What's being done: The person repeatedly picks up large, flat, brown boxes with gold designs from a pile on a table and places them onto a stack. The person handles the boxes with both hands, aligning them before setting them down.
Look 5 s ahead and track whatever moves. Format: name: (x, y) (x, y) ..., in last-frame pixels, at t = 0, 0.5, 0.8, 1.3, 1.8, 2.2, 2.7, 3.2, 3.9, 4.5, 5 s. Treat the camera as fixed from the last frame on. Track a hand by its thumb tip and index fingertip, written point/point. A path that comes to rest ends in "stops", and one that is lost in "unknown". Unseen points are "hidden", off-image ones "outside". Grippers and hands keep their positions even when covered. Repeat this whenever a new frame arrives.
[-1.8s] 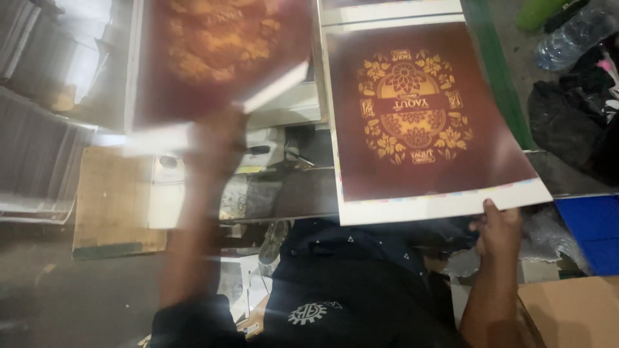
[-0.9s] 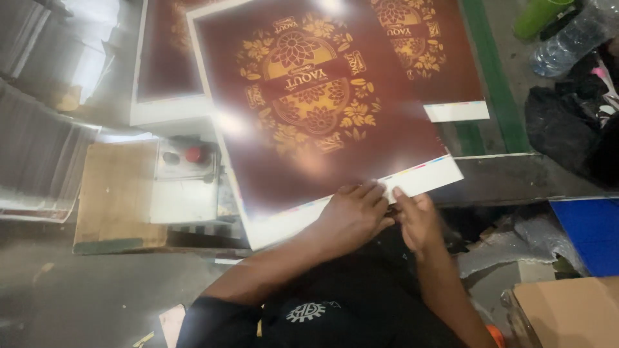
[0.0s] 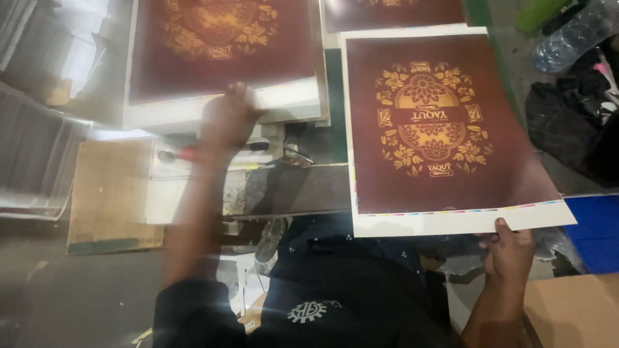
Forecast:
maroon sheet with gold design: (426, 118) (407, 98) (408, 15) (408, 15) (408, 15) (408, 15) hidden hidden hidden hidden hidden
maroon sheet with gold design: (221, 15) (218, 16) (220, 16) (292, 64) (396, 80) (430, 120) (406, 93) (406, 48) hidden hidden hidden
maroon sheet with gold design: hidden hidden hidden (159, 31) (159, 31) (222, 16) (231, 46) (265, 61) (394, 85) (414, 118) (406, 75)
maroon sheet with gold design: hidden hidden hidden hidden hidden hidden hidden (145, 43) (145, 43) (221, 16) (240, 37)
left hand: (264, 109)/(246, 100) (265, 123)/(251, 116) (243, 98)/(242, 99) (360, 182)/(357, 168) (294, 149)/(283, 131) (250, 116)/(244, 110) (268, 142)/(264, 139) (334, 177)/(327, 169) (272, 109)/(254, 82) (240, 96)/(237, 96) (265, 147)/(263, 134)
right hand: (500, 220)/(504, 211) (476, 179)/(479, 172) (478, 178)/(490, 171) (384, 191)/(379, 177) (480, 195)/(485, 182) (502, 222)/(505, 213) (475, 181)/(477, 171) (425, 190)/(426, 175) (491, 202)/(496, 186) (497, 227)/(500, 214) (487, 177)/(492, 165)

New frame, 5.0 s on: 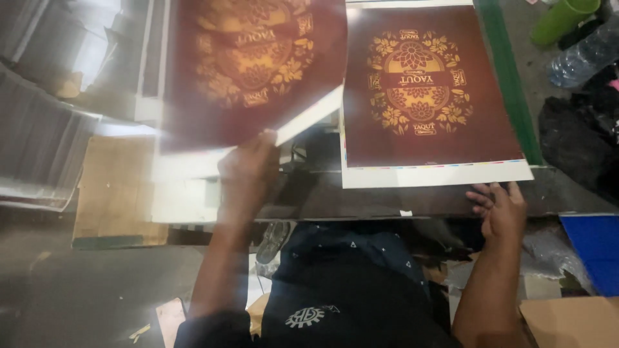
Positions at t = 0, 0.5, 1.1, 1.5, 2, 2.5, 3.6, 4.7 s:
maroon sheet with gold design: (416, 82) (438, 29) (438, 29) (438, 29) hidden hidden hidden hidden
maroon sheet with gold design: (256, 41) (319, 80) (345, 90) (416, 114) (420, 106) (409, 58) (409, 58) hidden
maroon sheet with gold design: hidden (190, 26) (190, 26) (190, 26) (233, 22) (232, 27) (434, 113) (404, 50)
left hand: (275, 148)/(274, 136) (381, 209)/(376, 194) (337, 170)/(331, 155) (288, 122)/(262, 88) (268, 114)/(265, 111) (272, 121)/(269, 118) (284, 129)/(257, 95) (262, 125)/(255, 113)
right hand: (494, 186)/(500, 175) (413, 203)/(408, 185) (457, 192)/(459, 178) (509, 228)/(515, 214) (506, 208)/(513, 197) (476, 176)/(485, 167) (505, 216)/(510, 204) (467, 130)/(468, 123)

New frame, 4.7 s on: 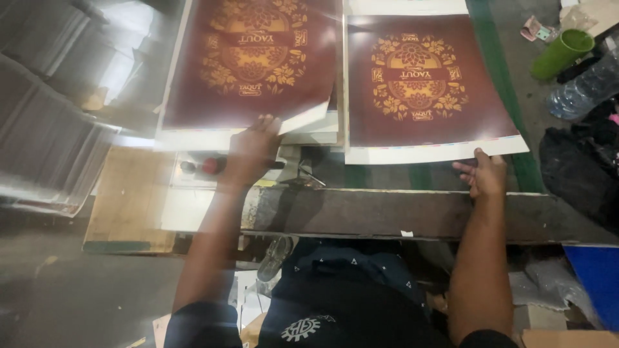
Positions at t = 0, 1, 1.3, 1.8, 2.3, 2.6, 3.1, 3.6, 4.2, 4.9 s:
maroon sheet with gold design: (256, 43) (428, 108) (461, 138) (452, 93) (464, 52) (464, 52) hidden hidden hidden hidden
maroon sheet with gold design: hidden (271, 30) (271, 30) (281, 26) (325, 44) (394, 62) (473, 116) (453, 115) (456, 67) (456, 67)
maroon sheet with gold design: hidden hidden hidden hidden (341, 6) (341, 6) (341, 6) (337, 15) (359, 15) (460, 86)
left hand: (280, 138)/(274, 127) (309, 135)/(293, 106) (300, 130)/(289, 107) (292, 115)/(294, 113) (352, 146)/(352, 135) (401, 181)/(400, 163) (309, 138)/(289, 102) (289, 131)/(292, 119) (308, 130)/(306, 116) (320, 148)/(313, 134)
right hand: (477, 152)/(478, 147) (503, 216)/(512, 204) (534, 247)/(530, 244) (502, 169)/(508, 166) (431, 185)/(430, 172) (437, 177)/(433, 170) (526, 235)/(522, 231) (503, 227)/(503, 217) (477, 199)/(478, 188) (487, 210)/(490, 200)

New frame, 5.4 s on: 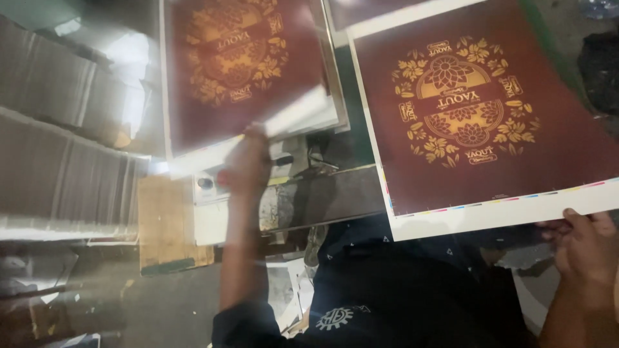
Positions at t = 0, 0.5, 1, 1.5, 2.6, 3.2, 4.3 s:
maroon sheet with gold design: (459, 102) (436, 84) (461, 14) (461, 14) hidden hidden hidden
maroon sheet with gold design: (227, 48) (244, 62) (250, 60) (333, 80) (443, 93) (419, 26) (419, 26)
maroon sheet with gold design: hidden hidden hidden (205, 32) (249, 62) (258, 70) (462, 96)
left hand: (266, 140)/(259, 124) (270, 150)/(272, 144) (273, 155)/(274, 144) (401, 201)/(390, 179) (275, 151)/(275, 143) (309, 166)/(304, 154) (298, 142)/(279, 123)
right hand: (567, 210)/(563, 204) (519, 177)/(521, 166) (494, 160)/(503, 147) (417, 179)/(412, 170) (524, 189)/(533, 175) (474, 156)/(480, 142) (572, 203)/(575, 193)

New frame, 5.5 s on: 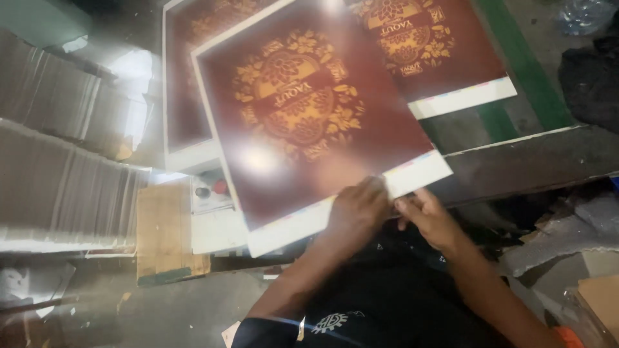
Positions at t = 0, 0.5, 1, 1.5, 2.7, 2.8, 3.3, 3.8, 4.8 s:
maroon sheet with gold design: (295, 97) (391, 93) (433, 110) (409, 77) outside outside outside outside hidden
maroon sheet with gold design: (189, 48) (189, 48) (221, 59) (222, 79) (250, 18) (238, 10) hidden (394, 71) outside
maroon sheet with gold design: hidden hidden hidden hidden (167, 26) (167, 26) (167, 26) (208, 69) (212, 72)
left hand: (386, 203)/(381, 193) (308, 152)/(293, 138) (279, 144)/(274, 135) (274, 160)/(273, 151) (298, 171)/(297, 160) (304, 169)/(303, 158) (394, 176)/(388, 153) (283, 158)/(275, 132) (286, 149)/(281, 134)
right hand: (404, 198)/(398, 190) (515, 189)/(516, 176) (544, 209)/(550, 199) (505, 158)/(507, 146) (407, 74)/(418, 52) (404, 86)/(412, 65) (447, 156)/(447, 145) (518, 162)/(521, 147) (427, 147)/(424, 134)

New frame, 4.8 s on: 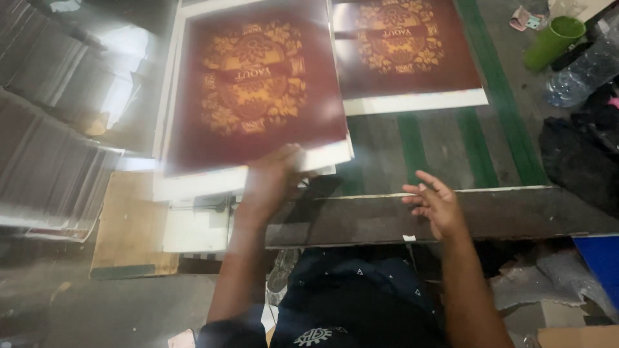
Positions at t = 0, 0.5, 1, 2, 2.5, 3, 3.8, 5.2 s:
maroon sheet with gold design: (253, 77) (300, 70) (421, 101) (399, 46) (399, 46) (399, 46) hidden hidden
maroon sheet with gold design: hidden (199, 107) (199, 107) (233, 72) (338, 87) (419, 125) (395, 73) hidden
maroon sheet with gold design: hidden hidden hidden (217, 76) (217, 76) (217, 76) (220, 88) (426, 131)
maroon sheet with gold design: hidden hidden hidden hidden hidden hidden (291, 130) (228, 79)
left hand: (296, 164)/(295, 149) (357, 178)/(358, 157) (310, 193)/(302, 158) (239, 168)/(241, 154) (376, 208)/(375, 184) (290, 176)/(278, 147) (256, 164)/(262, 147) (276, 167)/(275, 159)
right hand: (424, 185)/(421, 172) (382, 194)/(379, 169) (502, 205)/(509, 191) (464, 138)/(464, 135) (416, 194)/(414, 186) (515, 222)/(522, 208) (480, 173)/(489, 164) (530, 229)/(536, 216)

